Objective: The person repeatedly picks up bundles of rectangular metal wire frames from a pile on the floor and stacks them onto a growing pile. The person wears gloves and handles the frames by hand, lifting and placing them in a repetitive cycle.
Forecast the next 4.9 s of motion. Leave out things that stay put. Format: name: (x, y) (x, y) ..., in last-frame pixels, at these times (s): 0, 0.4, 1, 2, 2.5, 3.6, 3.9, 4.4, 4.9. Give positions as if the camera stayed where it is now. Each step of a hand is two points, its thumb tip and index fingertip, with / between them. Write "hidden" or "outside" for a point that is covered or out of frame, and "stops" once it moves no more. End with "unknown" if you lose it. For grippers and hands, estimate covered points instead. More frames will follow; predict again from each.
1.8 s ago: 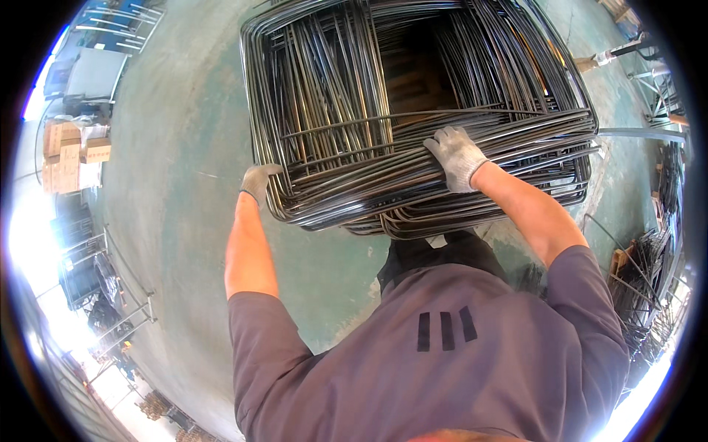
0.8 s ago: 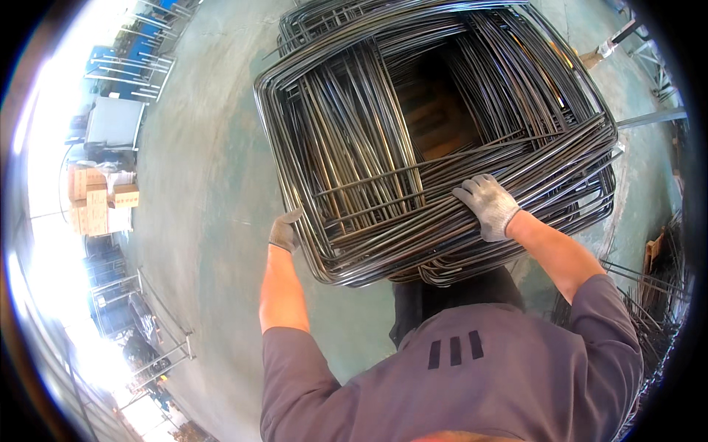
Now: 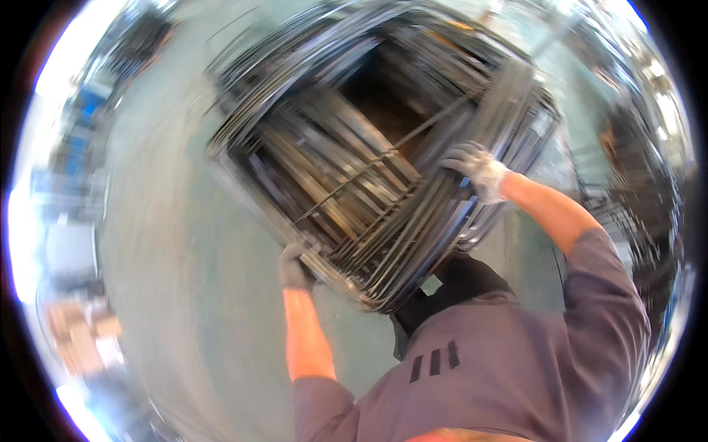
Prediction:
bundle of U-shaped metal wire frames: (454, 204) (472, 180) (462, 187) (465, 239) (481, 252) (477, 300) (471, 302) (479, 320) (557, 299)
left hand: (303, 245)/(308, 236) (289, 271)/(294, 268) (290, 296)/(292, 297) (307, 341)/(301, 335) (327, 356)/(322, 351) (275, 345)/(293, 337) (284, 325)/(285, 327) (275, 360)/(275, 360) (303, 424)/(290, 422)
right hand: (469, 189)/(447, 161) (486, 132)/(520, 132) (471, 144)/(515, 144) (457, 192)/(501, 170) (470, 209)/(513, 188) (481, 254)/(489, 255) (479, 257)/(484, 255) (479, 280)/(483, 277) (516, 271)/(519, 263)

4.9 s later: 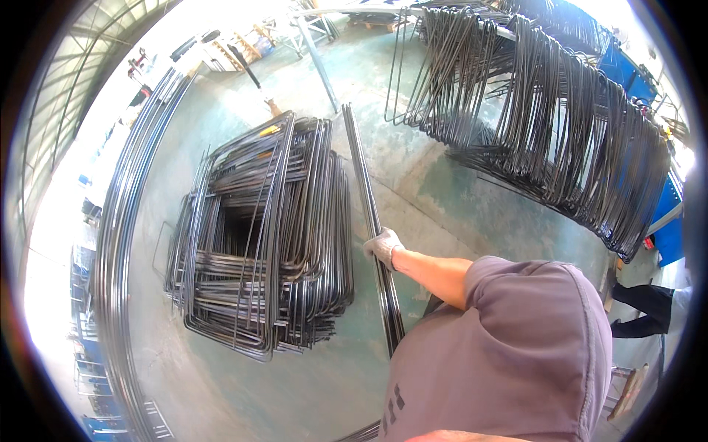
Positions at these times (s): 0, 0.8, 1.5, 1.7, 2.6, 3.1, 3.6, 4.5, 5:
bundle of U-shaped metal wire frames: (376, 238) (376, 95) (370, 63) (316, 18) (374, 45) hidden hidden hidden hidden
bundle of U-shaped metal wire frames: (277, 227) (277, 227) (277, 227) (277, 227) (277, 227) (324, 225) (340, 236) (353, 221) (362, 209)
left hand: outside (215, 252)/(182, 246) (287, 49)/(274, 52) (334, 45)/(326, 41) (267, 158)/(252, 165) (298, 174)/(283, 183) (290, 203)/(286, 207) (317, 214)/(311, 215) (331, 222)/(322, 216)
right hand: (367, 250)/(371, 241) (357, 133)/(360, 134) (363, 94)/(364, 98) (364, 52)/(357, 57) (341, 82)/(343, 73) (267, 142)/(264, 122) (266, 146)/(268, 145) (269, 122)/(270, 124) (270, 85)/(266, 92)

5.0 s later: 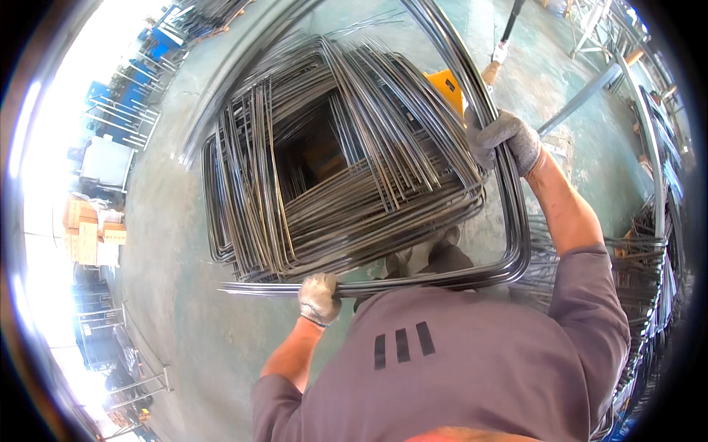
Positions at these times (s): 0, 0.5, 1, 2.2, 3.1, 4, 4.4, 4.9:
bundle of U-shaped metal wire frames: (387, 287) (505, 302) (584, 335) (600, 266) (580, 254) stops
bundle of U-shaped metal wire frames: (371, 127) (371, 127) (371, 127) (371, 127) (371, 127) (356, 108) (361, 102) (364, 99)
left hand: (335, 295)/(336, 285) (373, 257)/(381, 252) (528, 249)/(539, 247) (342, 196)/(337, 187) (239, 207)/(228, 220) (228, 206)/(225, 218) (234, 200)/(230, 211) (241, 214)/(231, 214)
right hand: (481, 136)/(469, 126) (615, 227)/(615, 202) unknown

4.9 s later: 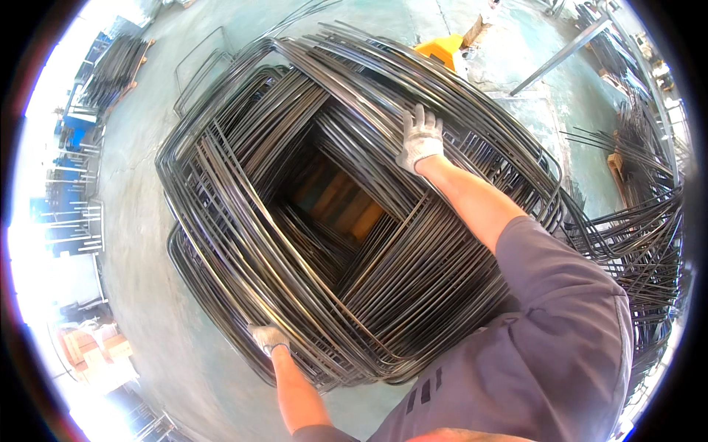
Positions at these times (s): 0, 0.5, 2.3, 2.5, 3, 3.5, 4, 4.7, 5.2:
bundle of U-shaped metal wire frames: (371, 110) (377, 108) (363, 76) (373, 59) (517, 48) (670, 280) hidden (649, 321) (638, 319)
left hand: (267, 318)/(254, 321) (250, 314)/(268, 312) (297, 329)/(289, 325) (305, 335)/(297, 330) (318, 341)/(304, 329) (471, 226)/(444, 184) unknown
right hand: (406, 151)/(411, 114) (404, 152)/(411, 145) (414, 126)/(410, 125) (438, 125)/(434, 129) (643, 339)/(641, 325) unknown

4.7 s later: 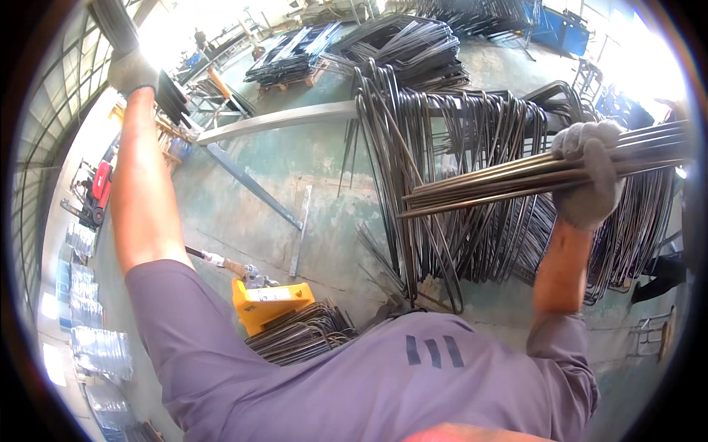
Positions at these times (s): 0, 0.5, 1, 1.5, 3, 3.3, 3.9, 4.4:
bundle of U-shaped metal wire frames: (531, 177) (496, 193) (449, 185) (373, 172) (337, 151) (347, 156) (407, 220) (433, 248)
small bunch of bent wire frames: hidden hidden hidden hidden (383, 142) (391, 160) (517, 233) (521, 250)
left hand: (148, 49)/(136, 54) (182, 3)/(167, 8) (215, 11)/(204, 12) (337, 71)/(366, 82) (335, 126)/(345, 129) (363, 183)/(370, 178) (441, 290)/(440, 285) (428, 289)/(423, 276)
right hand: (594, 148)/(597, 132) (569, 180)/(583, 150) (447, 194)/(469, 182) (386, 190)/(397, 171) (393, 110)/(408, 103) (409, 121)/(424, 112) (505, 281)/(512, 272) (528, 247)/(562, 218)

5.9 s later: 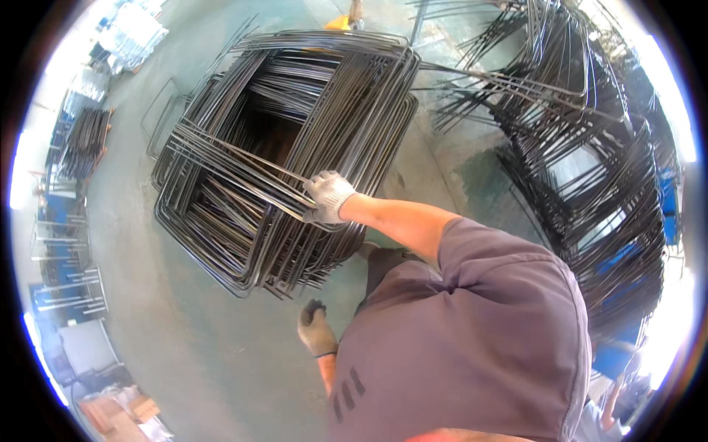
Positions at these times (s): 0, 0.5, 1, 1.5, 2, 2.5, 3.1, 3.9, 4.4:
bundle of U-shaped metal wire frames: (531, 66) (531, 66) (531, 66) (531, 66) (537, 35) (537, 35) (527, 25) stops
small bunch of bent wire frames: (553, 88) (553, 88) (553, 88) (594, 107) (589, 86) (582, 76) (577, 51) outside outside
thin bundle of bent metal rods: (254, 177) (259, 176) (245, 159) stops
left hand: (319, 312)/(314, 302) (282, 301)/(284, 291) (338, 218)/(343, 210) (463, 90)/(462, 95) (523, 41)/(518, 49) (532, 45)/(529, 46) (537, 25)/(528, 27) outside outside
right hand: (308, 220)/(314, 191) (312, 232)/(309, 194) (482, 165)/(492, 152) (616, 103)/(631, 114) (611, 83)/(597, 81) (599, 73)/(567, 56) (589, 37)/(576, 31) outside outside

